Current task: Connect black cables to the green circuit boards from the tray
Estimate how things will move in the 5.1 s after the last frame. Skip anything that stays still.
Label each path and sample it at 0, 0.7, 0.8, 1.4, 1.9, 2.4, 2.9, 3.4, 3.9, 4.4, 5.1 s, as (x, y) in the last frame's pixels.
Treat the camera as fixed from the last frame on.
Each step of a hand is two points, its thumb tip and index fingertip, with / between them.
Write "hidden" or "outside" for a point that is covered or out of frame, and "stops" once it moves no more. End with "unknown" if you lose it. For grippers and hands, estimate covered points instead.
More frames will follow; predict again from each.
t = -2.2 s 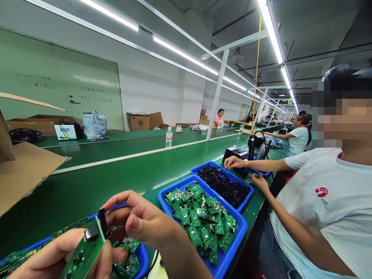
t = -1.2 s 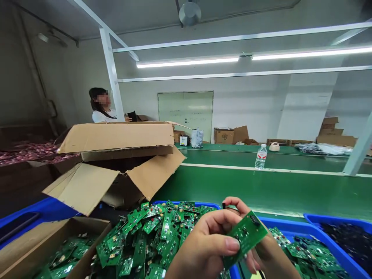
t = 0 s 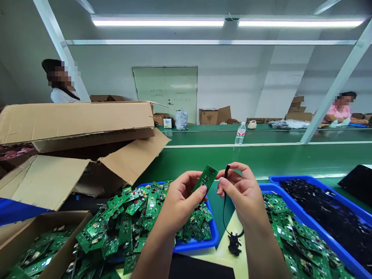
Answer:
green circuit board: (204, 182) (197, 184) (195, 183) (198, 187) (199, 189) (201, 192) (201, 191) (205, 189) (195, 181) (206, 186) (207, 184)
thin black strip: (224, 208) (224, 206) (223, 203) (212, 181) (204, 187) (205, 187) (206, 185) (223, 187) (220, 189) (216, 167) (218, 172)
left hand: (210, 188)/(207, 179) (203, 182)/(198, 187) (202, 182)/(198, 186) (206, 188)/(207, 190) (205, 188)/(209, 189) (204, 186)/(206, 197) (207, 184)/(204, 197) (206, 186)/(203, 202) (198, 178)/(195, 194) (206, 188)/(205, 201) (211, 186)/(217, 185)
right hand: (220, 179)/(228, 168) (220, 177)/(216, 172) (217, 182)/(212, 175) (213, 189)/(208, 177) (210, 194)/(204, 166) (209, 193)/(204, 166) (210, 191)/(205, 164) (216, 183)/(208, 164) (232, 183)/(229, 167) (218, 181)/(215, 178) (217, 182)/(213, 186)

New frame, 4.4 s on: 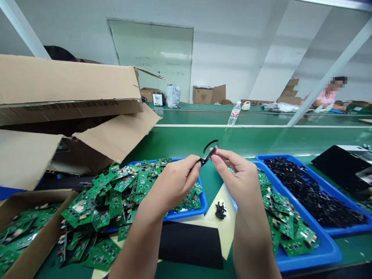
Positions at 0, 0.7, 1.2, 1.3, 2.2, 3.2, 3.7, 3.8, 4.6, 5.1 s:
green circuit board: (199, 164) (200, 161) (200, 160) (199, 158) (197, 157) (208, 167) (209, 176) (209, 179) (207, 159) (210, 169)
thin black strip: (210, 144) (212, 150) (209, 135) (208, 148) (221, 206) (225, 198) (219, 185) (221, 187) (229, 204) (238, 212)
left hand: (199, 165)/(196, 178) (203, 163)/(209, 163) (203, 167)/(206, 152) (201, 165)/(203, 150) (198, 163)/(204, 147) (209, 178)/(222, 161) (210, 182)/(222, 177) (210, 183)/(221, 182) (210, 169)/(210, 149) (208, 181)/(218, 165)
right hand: (212, 158)/(208, 156) (210, 159)/(206, 163) (210, 163)/(206, 161) (211, 167)/(206, 168) (209, 171)/(209, 182) (213, 166)/(214, 169) (222, 162)/(220, 163) (222, 163)/(219, 163) (214, 170)/(216, 176) (217, 164)/(217, 167)

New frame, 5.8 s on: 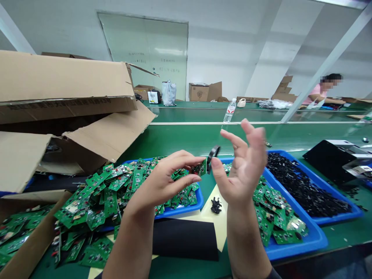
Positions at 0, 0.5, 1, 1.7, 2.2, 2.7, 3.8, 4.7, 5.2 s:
green circuit board: (201, 167) (199, 165) (198, 160) (198, 158) (197, 156) (201, 160) (193, 172) (193, 164) (227, 175)
thin black strip: (213, 155) (214, 147) (213, 138) (205, 204) (227, 205) (223, 198) (234, 203) (225, 199) (250, 199)
left hand: (200, 178)/(209, 162) (197, 173)/(206, 157) (199, 169)/(206, 152) (194, 163)/(202, 149) (196, 164)/(203, 147) (198, 169)/(210, 150) (194, 161)/(201, 155) (183, 152)/(186, 149) (196, 161)/(197, 156)
right hand: (219, 157)/(230, 138) (211, 163)/(209, 167) (210, 163)/(206, 163) (218, 155)/(209, 166) (207, 165)/(204, 177) (201, 162)/(204, 172) (210, 169)/(211, 179) (205, 174)/(211, 172) (233, 175)/(240, 174)

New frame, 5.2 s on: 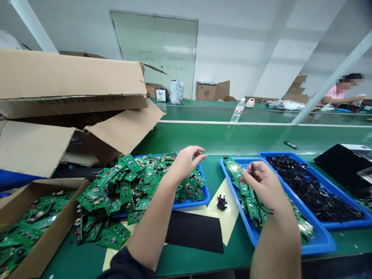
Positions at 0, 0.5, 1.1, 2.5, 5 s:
thin black strip: (257, 195) (284, 193) (222, 164) (225, 169) hidden
left hand: (205, 157)/(205, 152) (194, 171)/(195, 171) (199, 171)/(196, 169) (209, 152)/(212, 150) unknown
right hand: (241, 172)/(248, 171) (271, 191)/(281, 194) (216, 151)/(220, 150) (212, 151)/(217, 149) unknown

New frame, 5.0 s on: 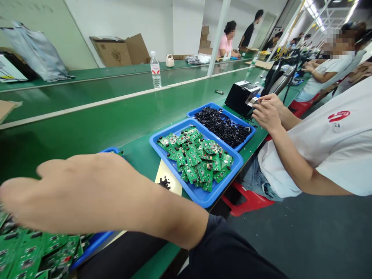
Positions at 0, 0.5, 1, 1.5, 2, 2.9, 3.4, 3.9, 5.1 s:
thin black strip: hidden hidden outside (29, 210) (35, 219) (50, 188) (36, 196) (110, 188) (133, 201)
green circuit board: hidden hidden hidden outside outside (16, 244) (6, 261) (79, 225) (123, 230)

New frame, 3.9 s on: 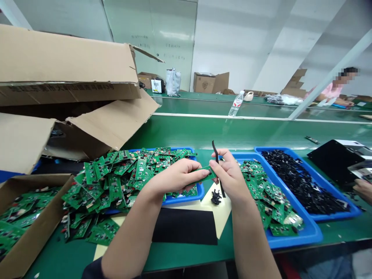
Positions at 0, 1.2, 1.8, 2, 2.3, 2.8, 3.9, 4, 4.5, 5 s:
thin black strip: (219, 167) (210, 184) (226, 176) (211, 178) (201, 171) (202, 190) (203, 190) (203, 189) (205, 197) (202, 182)
green circuit board: (201, 175) (199, 196) (197, 189) (195, 183) (192, 181) (191, 184) (191, 186) (191, 186) (191, 186) (193, 182)
left hand: (212, 173)/(198, 184) (203, 194)/(200, 207) (205, 185)/(201, 193) (203, 180)/(202, 184) (198, 181)/(197, 183) (195, 182)/(199, 181) (194, 183)/(198, 180) (195, 182)/(198, 180) (196, 180)/(197, 182) (196, 180)/(196, 188)
right hand: (209, 161)/(213, 157) (206, 188)/(208, 187) (217, 181)/(222, 177) (209, 175)/(208, 172) (202, 177)/(200, 172) (199, 186)/(197, 190) (199, 186)/(198, 192) (198, 186)/(198, 192) (199, 183)/(199, 189) (201, 181)/(199, 181)

